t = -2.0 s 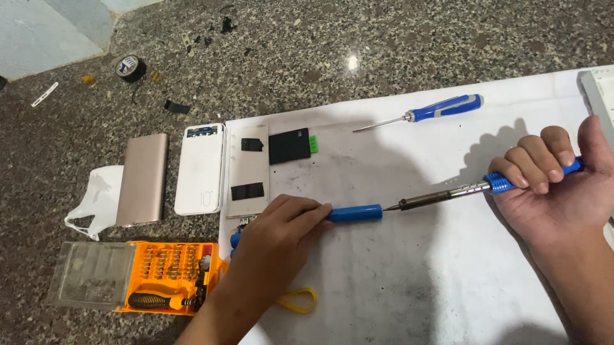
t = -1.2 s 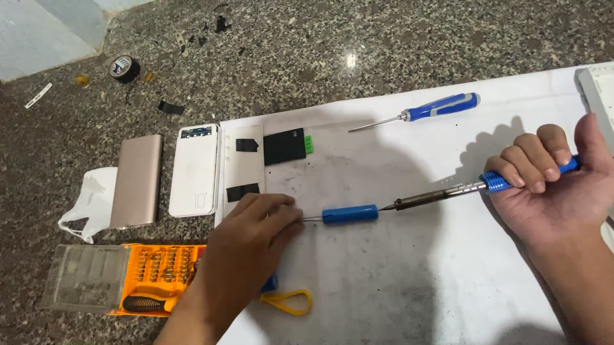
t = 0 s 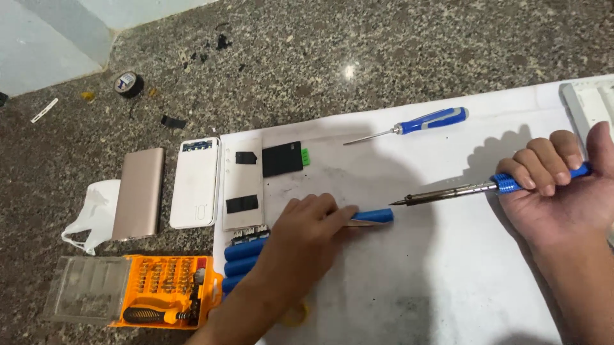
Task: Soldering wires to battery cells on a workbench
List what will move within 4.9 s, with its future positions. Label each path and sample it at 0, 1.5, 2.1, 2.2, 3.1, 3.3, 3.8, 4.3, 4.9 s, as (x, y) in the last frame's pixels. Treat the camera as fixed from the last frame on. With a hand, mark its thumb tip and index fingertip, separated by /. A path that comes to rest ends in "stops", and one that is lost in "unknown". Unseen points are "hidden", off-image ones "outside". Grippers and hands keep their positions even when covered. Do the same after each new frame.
soldering iron with blue handle: (493, 186) (506, 174) (509, 177) stops
blue cylindrical battery cell: (367, 218) (387, 220) stops
left hand: (347, 226)/(355, 208) (340, 232)/(330, 234) (339, 233)/(334, 232) (339, 233)/(334, 232) (331, 234)/(333, 234) (325, 236)/(333, 234) (329, 234)/(334, 232) stops
right hand: (601, 125)/(577, 170) (596, 96)/(579, 140) (603, 98)/(583, 144) (606, 98)/(585, 144) outside/(593, 146) stops

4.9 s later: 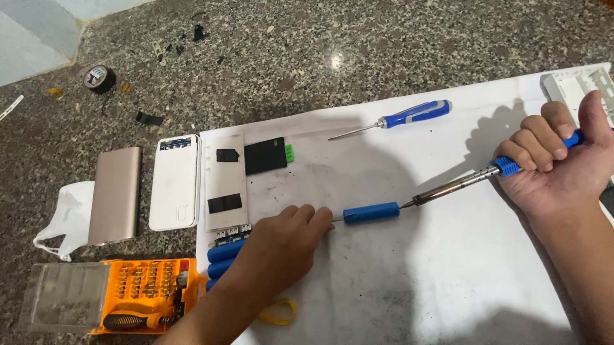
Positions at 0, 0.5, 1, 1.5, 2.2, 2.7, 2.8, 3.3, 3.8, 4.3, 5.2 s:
left hand: (319, 228)/(318, 228) (309, 230)/(318, 227) (309, 230)/(320, 227) (313, 230)/(321, 226) (313, 229)/(318, 227) (314, 228)/(320, 226) (318, 227)/(320, 226) (317, 226)/(318, 226) (312, 226)/(316, 225) (324, 223)/(316, 225) (346, 229)/(318, 220)
right hand: (593, 92)/(570, 139) (589, 96)/(568, 139) (589, 95)/(566, 141) (590, 96)/(567, 141) (588, 95)/(568, 140) (588, 95)/(567, 140) (588, 95)/(567, 140) (585, 95)/(565, 139) (577, 100)/(565, 138) (580, 102)/(567, 139) (575, 104)/(568, 138)

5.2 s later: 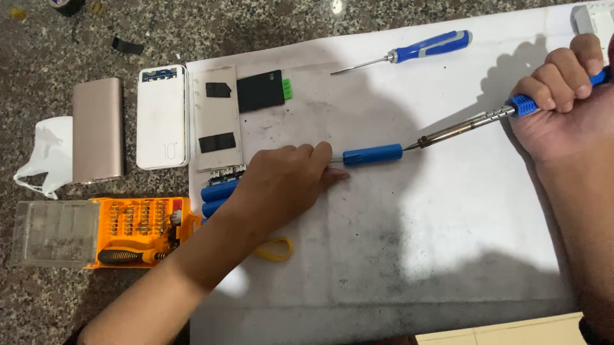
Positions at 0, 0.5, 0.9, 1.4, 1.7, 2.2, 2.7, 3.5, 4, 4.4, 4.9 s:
left hand: (345, 174)/(317, 165) (341, 166)/(315, 168) (340, 165)/(315, 170) (335, 162)/(314, 169) stops
right hand: (611, 37)/(593, 78) (606, 37)/(590, 78) (610, 40)/(595, 78) outside/(598, 77) outside/(596, 78) outside/(595, 80) outside/(594, 80) outside/(595, 81) stops

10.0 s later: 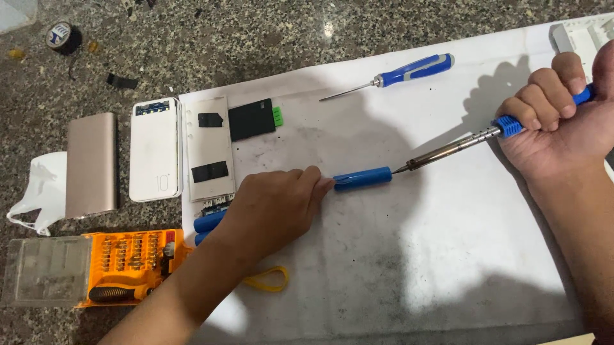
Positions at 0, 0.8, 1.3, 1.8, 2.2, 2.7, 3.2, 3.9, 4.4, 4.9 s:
right hand: (607, 47)/(577, 96) (605, 49)/(577, 95) (607, 47)/(577, 94) (608, 45)/(578, 95) (600, 51)/(575, 94) (596, 52)/(576, 95) (590, 58)/(576, 96) (580, 67)/(578, 95) (590, 61)/(574, 96) (594, 56)/(578, 95)

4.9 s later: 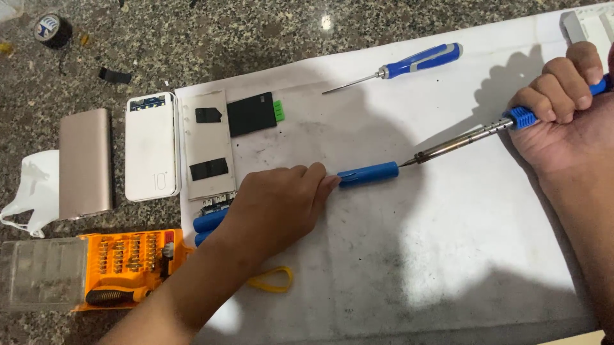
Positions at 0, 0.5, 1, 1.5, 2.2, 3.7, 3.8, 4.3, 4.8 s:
right hand: (612, 45)/(593, 86) outside/(592, 86) outside/(593, 86) outside/(594, 87) outside/(592, 87) outside/(591, 87) outside/(591, 88) outside/(591, 88) (613, 43)/(592, 87)

